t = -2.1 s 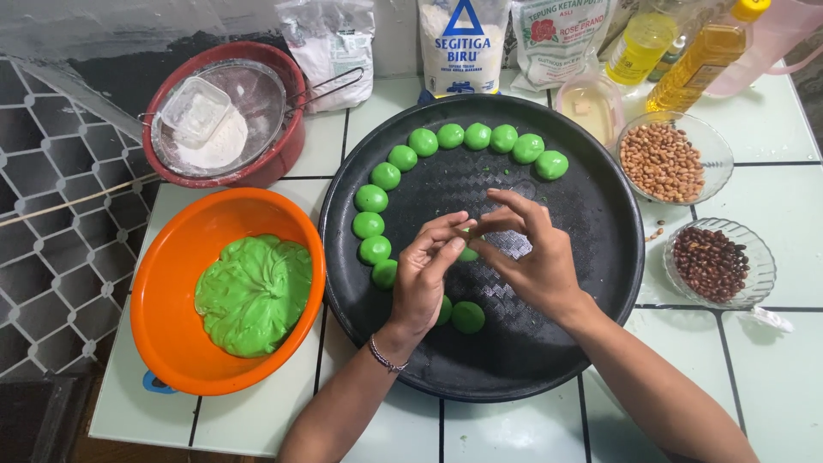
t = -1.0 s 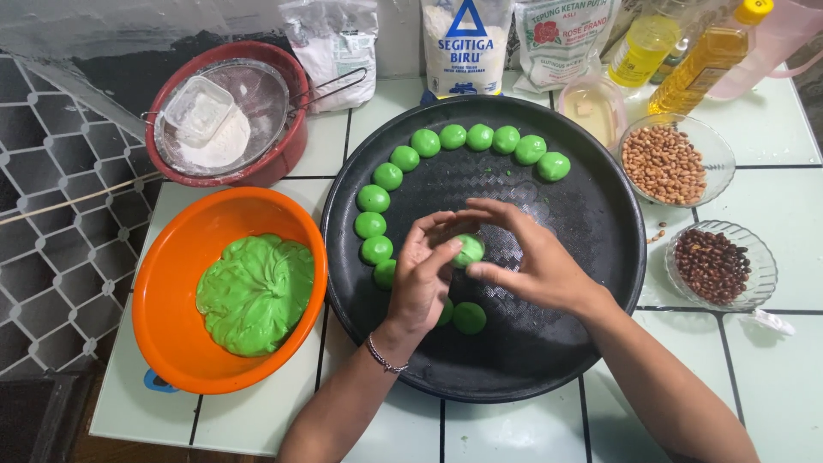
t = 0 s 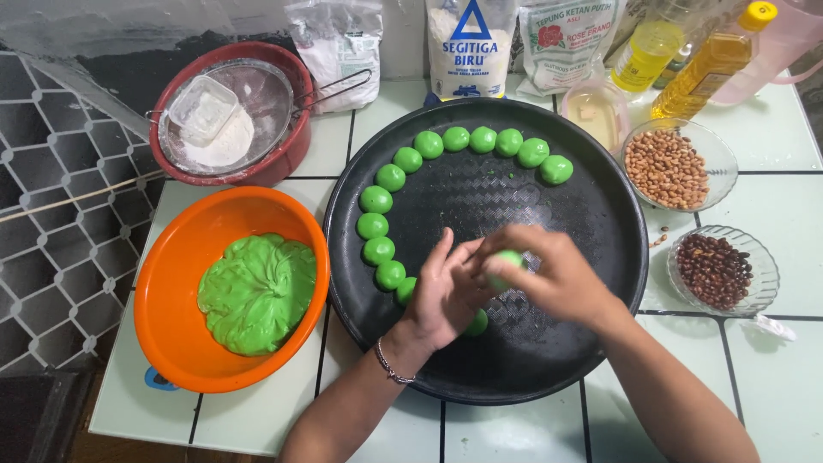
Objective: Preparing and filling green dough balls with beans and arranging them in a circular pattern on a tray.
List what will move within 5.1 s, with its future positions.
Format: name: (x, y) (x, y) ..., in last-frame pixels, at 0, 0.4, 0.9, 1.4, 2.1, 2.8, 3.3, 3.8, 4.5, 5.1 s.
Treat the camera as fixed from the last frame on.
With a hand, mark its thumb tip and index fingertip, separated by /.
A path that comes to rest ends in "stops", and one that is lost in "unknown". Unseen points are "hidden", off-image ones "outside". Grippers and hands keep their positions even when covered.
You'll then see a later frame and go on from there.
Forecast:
green dough ball: (503, 269) (471, 278) hidden hidden hidden (478, 283) (477, 283) (476, 283) hidden hidden
left hand: (449, 232)/(489, 243) (419, 228)/(491, 232) (414, 227)/(481, 247) (437, 239)/(521, 232) (397, 226)/(481, 204) (458, 274)/(465, 213) (397, 212)/(488, 197) (397, 225)/(484, 204) (412, 224)/(497, 208) (454, 282)/(435, 257)
right hand: (478, 264)/(473, 250) (506, 250)/(482, 201) (461, 300)/(444, 247) (444, 381)/(401, 336) (470, 325)/(420, 282) (450, 298)/(429, 238) (468, 294)/(438, 245) (463, 306)/(444, 243) (455, 307)/(433, 254) (431, 350)/(398, 313)

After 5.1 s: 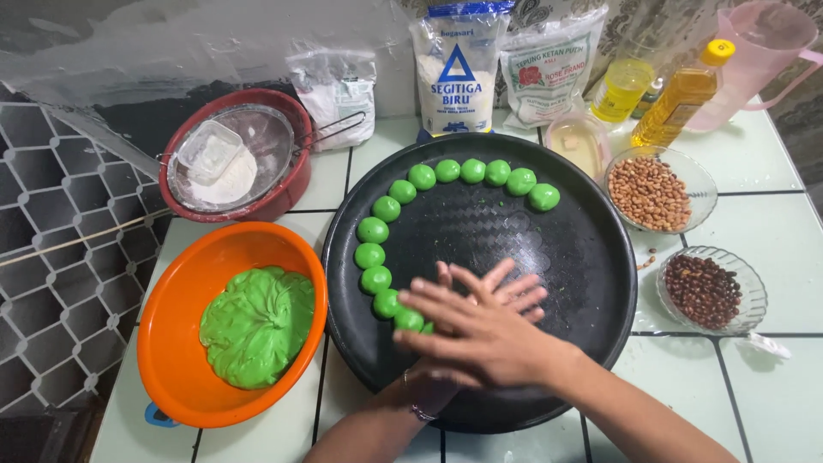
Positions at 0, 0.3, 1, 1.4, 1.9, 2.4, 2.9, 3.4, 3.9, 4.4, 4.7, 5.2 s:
left hand: (450, 309)/(433, 285) (413, 258)/(486, 235) (404, 280)/(455, 236) (411, 272)/(462, 235) (401, 252)/(486, 232) (415, 260)/(499, 241) (417, 263)/(503, 245) (445, 286)/(475, 245) (419, 263)/(498, 247) (403, 256)/(489, 236) (425, 259)/(523, 257) (408, 255)/(493, 241)
right hand: (429, 375)/(396, 339) (455, 360)/(414, 317) (462, 329)/(427, 286) (460, 329)/(431, 277) (462, 359)/(420, 305) (448, 389)/(403, 347) (444, 357)/(408, 316) (441, 333)/(421, 285) (455, 327)/(429, 283) (460, 359)/(419, 308) (450, 319)/(426, 278) (458, 335)/(427, 293)

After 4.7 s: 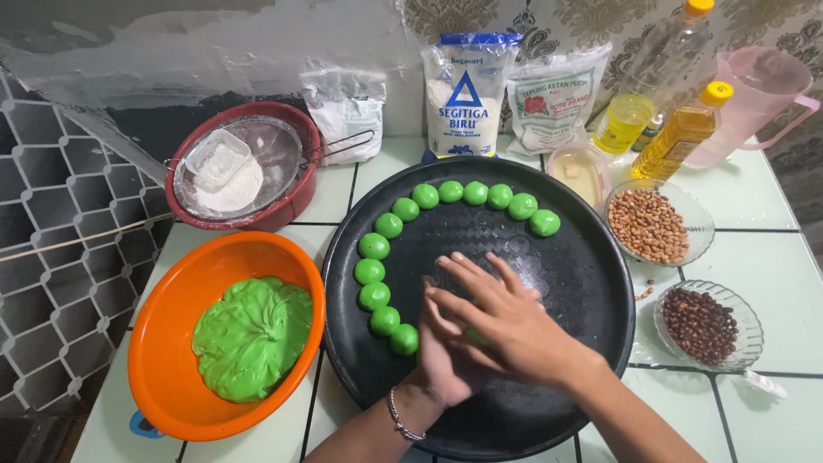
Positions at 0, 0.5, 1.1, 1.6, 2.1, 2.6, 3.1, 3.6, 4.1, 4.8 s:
left hand: (428, 276)/(525, 279) (410, 271)/(495, 262) (428, 287)/(498, 271) (439, 275)/(521, 278) (398, 258)/(476, 255) (411, 273)/(494, 259) (463, 280)/(487, 265) (438, 277)/(499, 265) (446, 303)/(487, 279) (464, 278)/(493, 261)
right hand: (450, 337)/(429, 295) (458, 354)/(429, 310) (435, 378)/(392, 356) (440, 341)/(419, 297) (458, 332)/(430, 287) (460, 366)/(424, 321) (443, 389)/(403, 348) (429, 379)/(398, 345) (434, 351)/(407, 309) (443, 400)/(404, 351)

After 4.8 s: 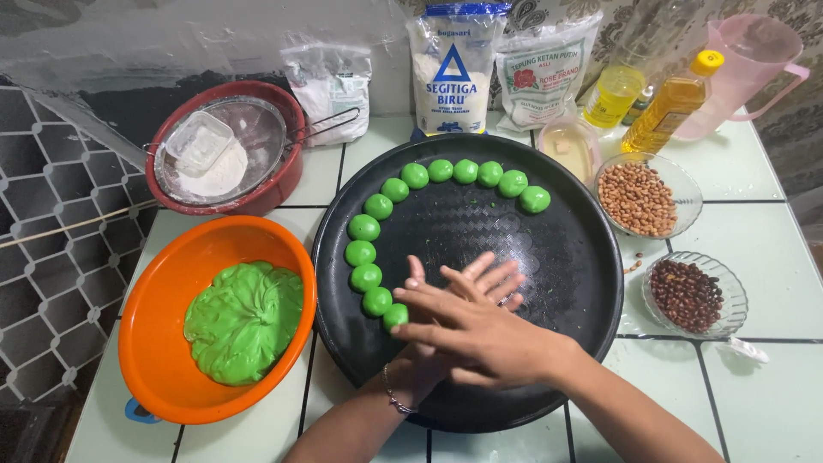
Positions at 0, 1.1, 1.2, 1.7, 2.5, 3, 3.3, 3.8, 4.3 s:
left hand: (455, 258)/(485, 241) (397, 253)/(478, 234) (420, 251)/(479, 239) (402, 257)/(489, 244) (449, 302)/(439, 275) (422, 257)/(495, 253) (461, 286)/(466, 252) (421, 264)/(499, 251) (419, 258)/(497, 250)
right hand: (437, 379)/(397, 332) (448, 343)/(420, 296) (438, 384)/(397, 340) (436, 343)/(404, 301) (418, 372)/(384, 331) (430, 331)/(406, 288) (422, 384)/(383, 347) (439, 319)/(398, 310) (432, 332)/(415, 277)

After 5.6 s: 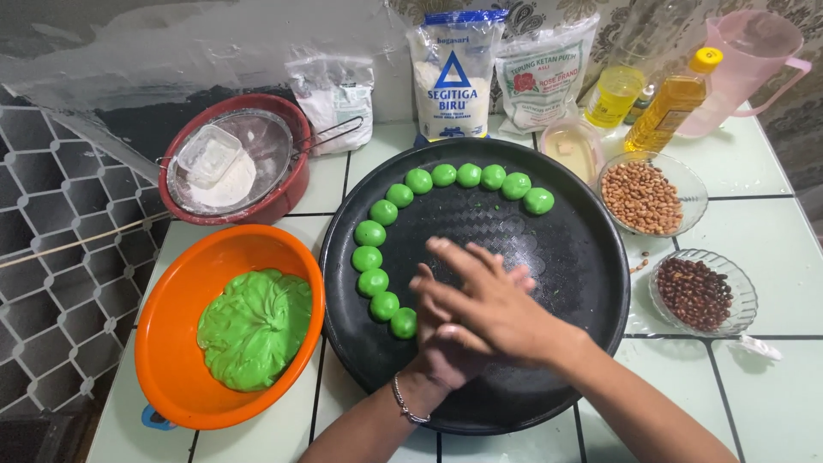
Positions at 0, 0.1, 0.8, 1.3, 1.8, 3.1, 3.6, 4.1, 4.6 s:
left hand: (426, 269)/(498, 256) (404, 257)/(499, 249) (438, 279)/(500, 259) (425, 264)/(510, 259) (409, 257)/(504, 251) (426, 295)/(470, 232) (400, 258)/(486, 243) stops
right hand: (441, 331)/(416, 283) (455, 329)/(427, 286) (427, 363)/(396, 325) (439, 328)/(419, 282) (450, 326)/(421, 285) (454, 352)/(422, 304) (449, 370)/(405, 330) (433, 390)/(389, 347) (432, 385)/(387, 356)

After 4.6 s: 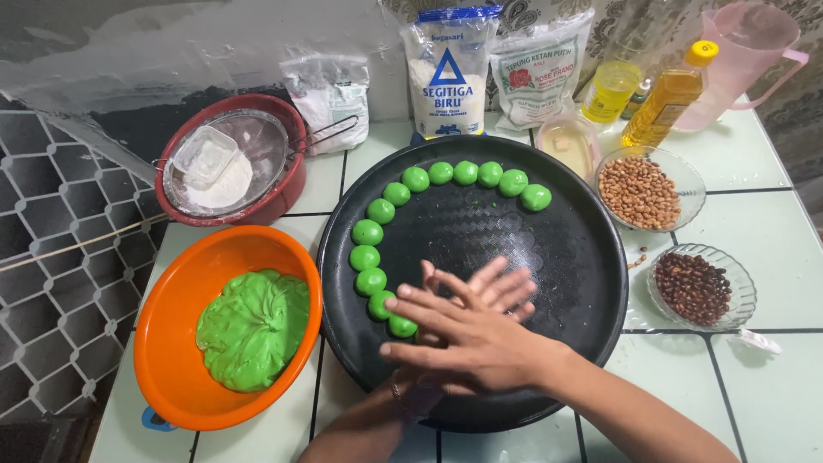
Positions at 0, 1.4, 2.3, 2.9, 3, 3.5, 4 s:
left hand: (400, 258)/(483, 238) (424, 265)/(500, 253) (394, 251)/(484, 235) (431, 275)/(485, 249) (434, 263)/(503, 250) (429, 288)/(473, 247) (396, 259)/(477, 236)
right hand: (431, 384)/(385, 354) (440, 332)/(416, 281) (461, 353)/(418, 304) (428, 369)/(396, 329) (443, 335)/(416, 281) (447, 326)/(418, 280) (442, 352)/(408, 310)

